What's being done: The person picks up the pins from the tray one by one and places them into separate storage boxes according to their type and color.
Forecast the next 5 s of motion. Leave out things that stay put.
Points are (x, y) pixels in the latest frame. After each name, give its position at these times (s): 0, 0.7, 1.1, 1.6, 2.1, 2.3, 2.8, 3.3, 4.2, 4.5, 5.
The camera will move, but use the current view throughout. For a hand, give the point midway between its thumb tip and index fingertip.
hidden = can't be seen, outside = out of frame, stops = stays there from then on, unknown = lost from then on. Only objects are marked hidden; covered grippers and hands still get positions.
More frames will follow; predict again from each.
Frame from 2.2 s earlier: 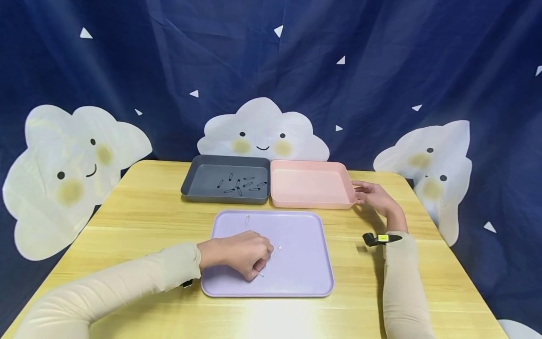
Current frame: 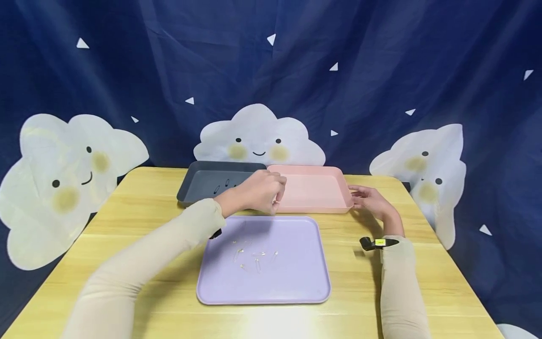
gold safety pin: (275, 199) (285, 175) (288, 182) hidden hidden hidden hidden hidden (285, 192) stops
left hand: (273, 202) (282, 178) (285, 182) (282, 186) (282, 189) (281, 189) (280, 189) (278, 201) (274, 252) (272, 258) (271, 260)

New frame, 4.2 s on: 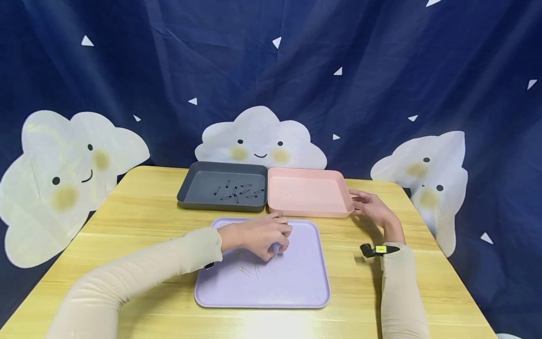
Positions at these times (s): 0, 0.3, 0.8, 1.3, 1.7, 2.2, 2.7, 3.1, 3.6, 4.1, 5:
gold safety pin: (275, 258) (275, 258) (275, 258) hidden hidden hidden hidden (278, 250) (283, 228) (289, 207) (292, 183)
left hand: (274, 255) (273, 260) (271, 263) (268, 262) (268, 260) (268, 259) (268, 258) (268, 253) (276, 230) (285, 207) (287, 183)

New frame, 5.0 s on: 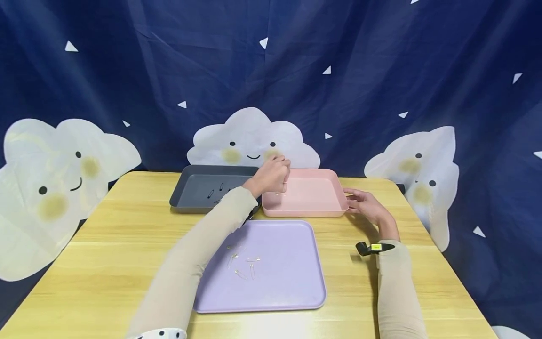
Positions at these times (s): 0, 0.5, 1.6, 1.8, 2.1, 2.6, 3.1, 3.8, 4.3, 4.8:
gold safety pin: (285, 184) hidden hidden hidden hidden (275, 191) stops
left hand: (280, 183) (275, 184) (273, 185) (273, 183) (274, 181) (268, 181) (258, 183) (248, 221) (255, 255) (250, 262)

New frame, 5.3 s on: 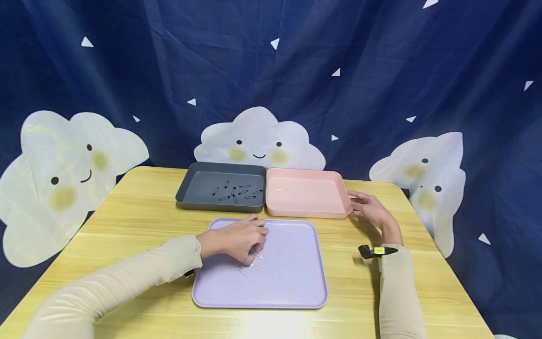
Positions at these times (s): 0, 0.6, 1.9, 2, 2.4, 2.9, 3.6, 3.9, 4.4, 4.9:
gold safety pin: (258, 256) (259, 255) (267, 246) (269, 242) (277, 218) (282, 200) (295, 183) (298, 185) (300, 192) (301, 194)
left hand: (251, 257) (252, 256) (259, 243) (261, 240) (271, 217) (278, 200) (289, 183) (293, 184) (296, 189) (295, 192)

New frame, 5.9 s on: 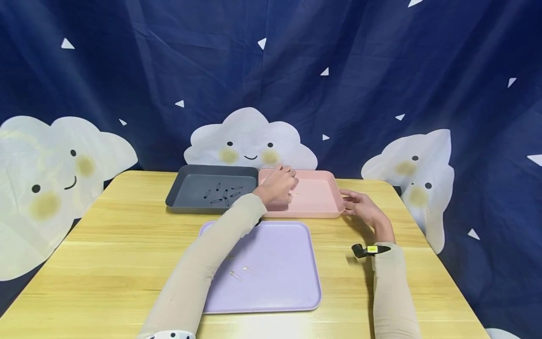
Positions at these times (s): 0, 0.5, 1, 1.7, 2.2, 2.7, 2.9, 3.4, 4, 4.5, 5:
left hand: (288, 193) (284, 192) (275, 192) (248, 207) (236, 221) (231, 229) (229, 233) stops

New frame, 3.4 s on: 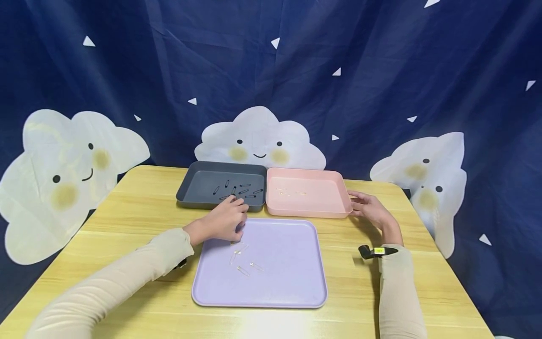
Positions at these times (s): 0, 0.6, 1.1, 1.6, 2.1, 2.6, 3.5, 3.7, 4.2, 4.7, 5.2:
gold safety pin: (243, 227) (247, 229) (247, 230) (248, 230) (249, 230) (254, 226) (265, 205) (270, 200) (277, 190) (290, 186) (296, 189)
left hand: (236, 231) (238, 231) (239, 231) (239, 232) (240, 231) (243, 225) (259, 204) (264, 200) (272, 191) (283, 187) (291, 190)

